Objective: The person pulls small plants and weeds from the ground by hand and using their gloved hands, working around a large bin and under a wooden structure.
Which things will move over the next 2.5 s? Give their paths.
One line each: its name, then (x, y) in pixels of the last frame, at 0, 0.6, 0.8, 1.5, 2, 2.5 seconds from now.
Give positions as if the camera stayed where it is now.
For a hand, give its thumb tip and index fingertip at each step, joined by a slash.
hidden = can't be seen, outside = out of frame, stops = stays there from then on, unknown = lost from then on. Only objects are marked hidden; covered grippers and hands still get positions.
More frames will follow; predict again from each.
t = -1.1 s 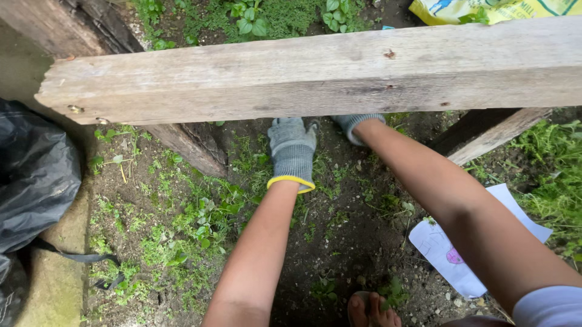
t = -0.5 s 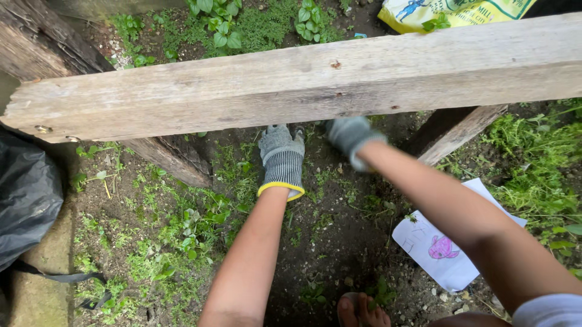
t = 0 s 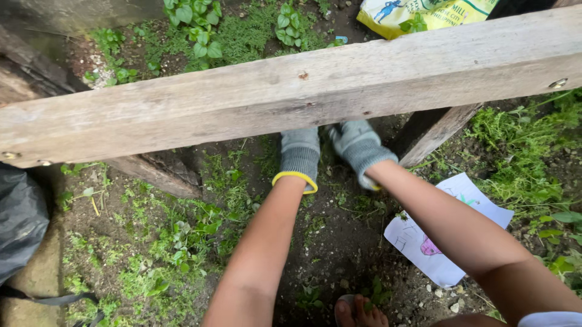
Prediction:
bunch of pulled green weeds: hidden hidden hidden (143, 253) (66, 144) hidden
left hand: (317, 135)/(307, 125) (292, 134)/(285, 131) (283, 128)/(271, 116) (154, 244)/(148, 246) (87, 146)/(69, 140) (137, 101)/(128, 107)
right hand: (327, 144)/(335, 118) (323, 110)/(331, 89) (330, 82)/(340, 61) (201, 281)/(189, 266) (146, 125)/(151, 106) (203, 102)/(204, 93)

